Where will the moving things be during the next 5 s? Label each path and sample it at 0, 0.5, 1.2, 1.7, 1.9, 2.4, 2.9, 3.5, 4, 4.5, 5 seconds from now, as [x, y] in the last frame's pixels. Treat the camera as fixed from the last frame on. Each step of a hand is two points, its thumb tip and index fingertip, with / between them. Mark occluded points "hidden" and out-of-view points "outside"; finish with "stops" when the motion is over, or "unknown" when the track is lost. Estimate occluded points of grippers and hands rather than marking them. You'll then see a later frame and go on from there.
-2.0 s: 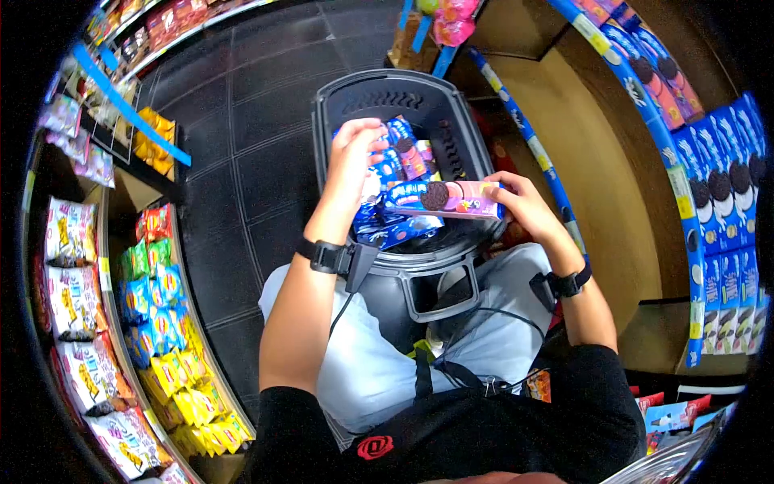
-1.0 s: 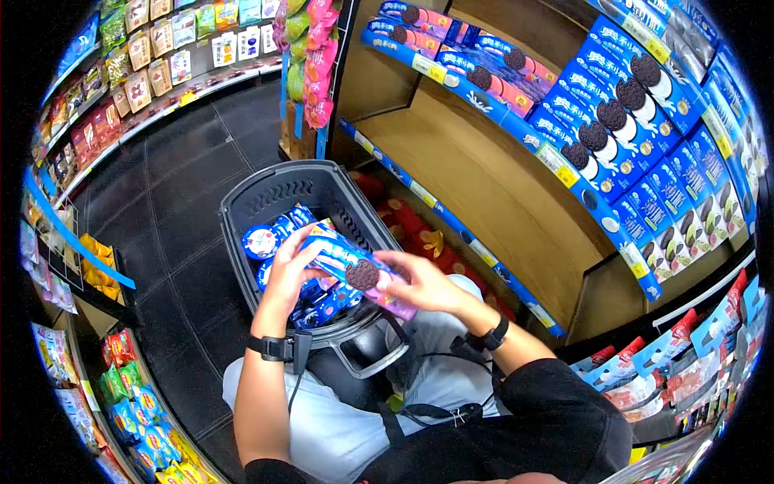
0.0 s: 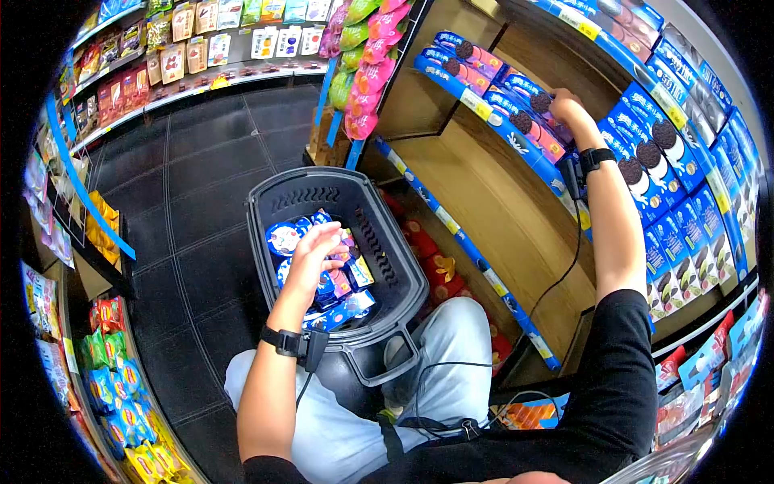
blue and pink Oreo box: [335, 277] [335, 277] [335, 277] [319, 266] [326, 252] [339, 245] [445, 141] [533, 100] stops
left hand: [335, 233]/[340, 223] [336, 232]/[343, 227] [269, 220]/[270, 211] [276, 216]/[277, 210] [277, 217]/[278, 210] [333, 226]/[333, 218] [352, 241]/[354, 225] [345, 241]/[347, 225] [346, 240]/[348, 227] [325, 230]/[324, 220] [319, 225]/[320, 217]
right hand: [551, 103]/[553, 97] [559, 96]/[556, 91] [343, 255]/[346, 250] [318, 285]/[330, 279] [331, 261]/[330, 265] [383, 275]/[371, 261] [471, 160]/[477, 131] [550, 104]/[550, 93] [543, 103]/[552, 94] [457, 149]/[457, 131] [380, 412]/[381, 397]

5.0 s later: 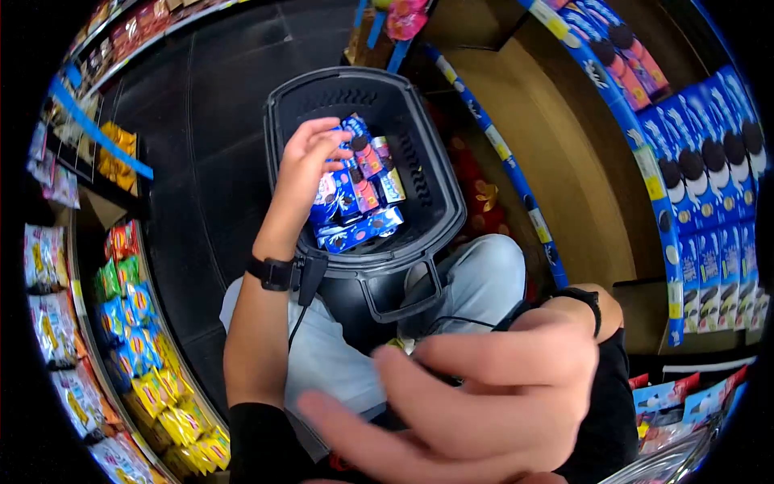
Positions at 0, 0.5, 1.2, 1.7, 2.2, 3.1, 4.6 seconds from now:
blue and pink Oreo box: [360, 184] [360, 184] [347, 176] [362, 125] [379, 147] outside outside
left hand: [335, 128]/[340, 118] [300, 119]/[298, 113] [297, 123]/[294, 116] [325, 131]/[321, 125] [372, 142]/[373, 130] [342, 132]/[362, 136] [343, 125]/[363, 129]
right hand: [355, 466]/[353, 473] [357, 181]/[362, 171] [338, 213]/[349, 192] [394, 145]/[390, 147] [416, 193]/[419, 159] outside/[643, 1] outside

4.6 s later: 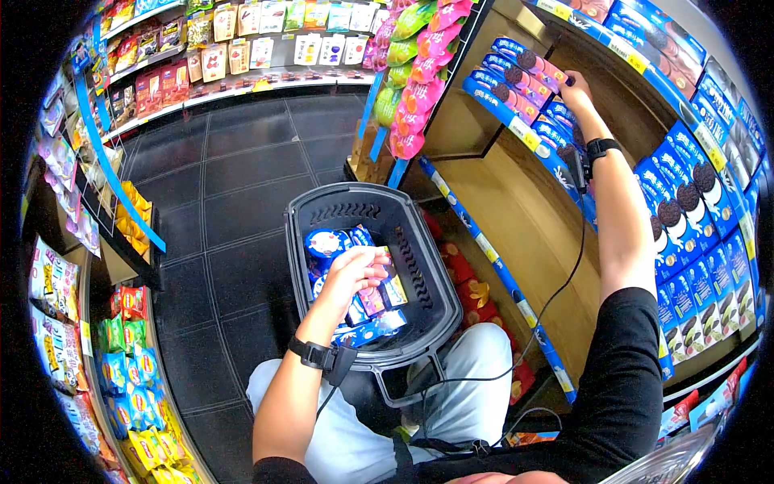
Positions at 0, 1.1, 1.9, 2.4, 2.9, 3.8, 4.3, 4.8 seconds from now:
blue and pink Oreo box: [362, 260] [362, 260] [370, 254] [380, 250] [421, 272] [605, 116] [597, 115] [596, 117]
left hand: [368, 249]/[382, 250] [316, 235]/[317, 228] [333, 235]/[333, 232] [378, 255]/[372, 251] [422, 308]/[421, 276] [411, 297]/[407, 267] [407, 292]/[407, 268] [310, 239]/[310, 229]
right hand: [555, 76]/[564, 68] [380, 255]/[383, 247] [366, 265]/[375, 267] [409, 296]/[404, 268] [450, 302]/[447, 258] [618, 117]/[615, 115] [604, 113]/[607, 96] [390, 280]/[393, 268]

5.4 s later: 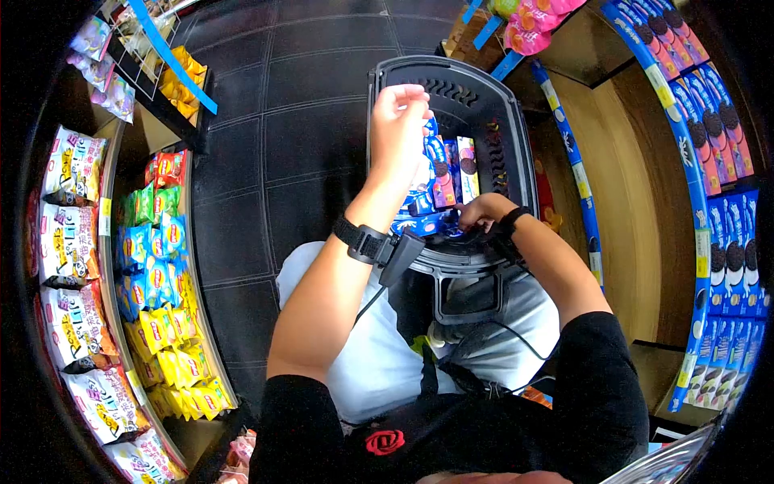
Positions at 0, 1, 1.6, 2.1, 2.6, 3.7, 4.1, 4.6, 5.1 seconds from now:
blue and pink Oreo box: [428, 225] [524, 162] [520, 154] [623, 132] hidden [691, 16] [687, 13] hidden hidden
left hand: [423, 97]/[422, 88] [497, 201]/[490, 157] [522, 168]/[505, 155] [532, 183]/[531, 154] [523, 176]/[527, 158] [522, 151]/[529, 147] [522, 147]/[528, 145] [518, 160]/[526, 150] [616, 243]/[625, 211]
right hand: [462, 228]/[457, 202] [560, 214]/[555, 156] [515, 217]/[545, 160] [652, 174]/[666, 146] unknown

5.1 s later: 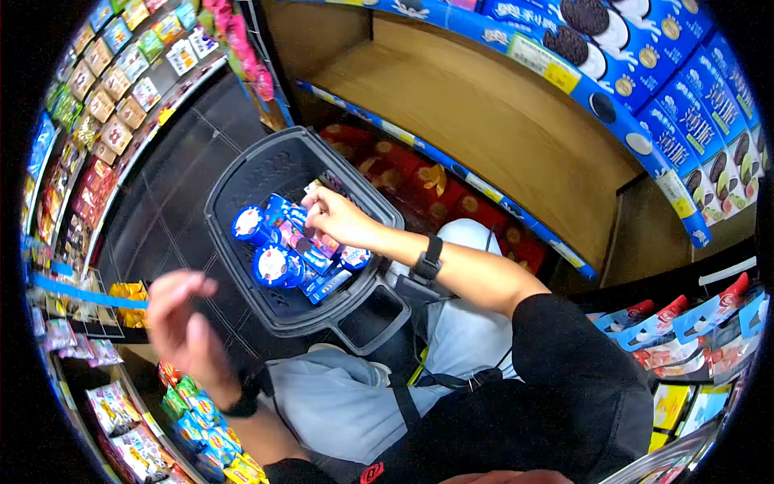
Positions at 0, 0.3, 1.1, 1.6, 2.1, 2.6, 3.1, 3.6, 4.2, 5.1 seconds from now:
blue and pink Oreo box: [317, 235] [317, 235] [317, 235] [317, 235] [317, 235] [317, 235] [317, 235] [304, 233] [285, 236] outside
left hand: [198, 310]/[188, 284] [182, 413]/[161, 401] [166, 380]/[150, 368] [168, 389]/[150, 378] [165, 396]/[147, 386] [180, 284]/[171, 282] [224, 216]/[222, 205] [209, 229]/[205, 220] [215, 228]/[212, 219] [223, 227]/[223, 218]
right hand: [310, 218]/[305, 203] [308, 225]/[303, 211] [302, 238]/[298, 221] [305, 239]/[300, 221] [304, 240]/[300, 222] [305, 214]/[307, 191] [299, 235]/[311, 216] [314, 248]/[319, 249] [292, 236]/[301, 237] unknown

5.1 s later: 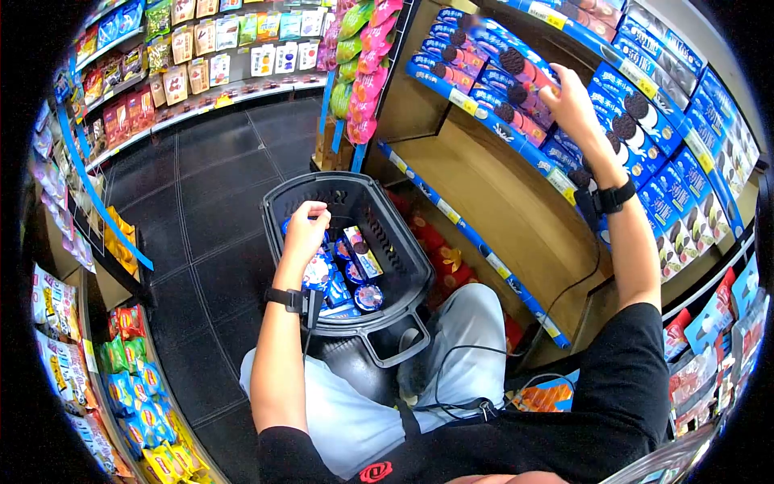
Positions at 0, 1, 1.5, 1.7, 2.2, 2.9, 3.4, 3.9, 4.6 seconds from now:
blue and pink Oreo box: [513, 62] [531, 53] [535, 56] [533, 55] [503, 67] hidden hidden hidden hidden
white and pink Oreo Thins box: [362, 250] [362, 250] [362, 250] [362, 250] [362, 250] [362, 250] [362, 250] [362, 250] [374, 212]
left hand: [327, 210]/[325, 204] [328, 208]/[327, 204] [321, 207]/[322, 203] [319, 207]/[320, 204] [312, 208]/[311, 208] [345, 236]/[341, 233] [383, 263]/[382, 258] [377, 262]/[373, 266] [376, 238]/[374, 236]
right hand: [543, 83]/[553, 62] [545, 50]/[559, 57] [562, 61]/[563, 53] [556, 64]/[560, 56] [423, 208]/[416, 178] [374, 233]/[373, 233] [396, 213]/[393, 212] [405, 208]/[403, 207] [400, 209]/[402, 200]

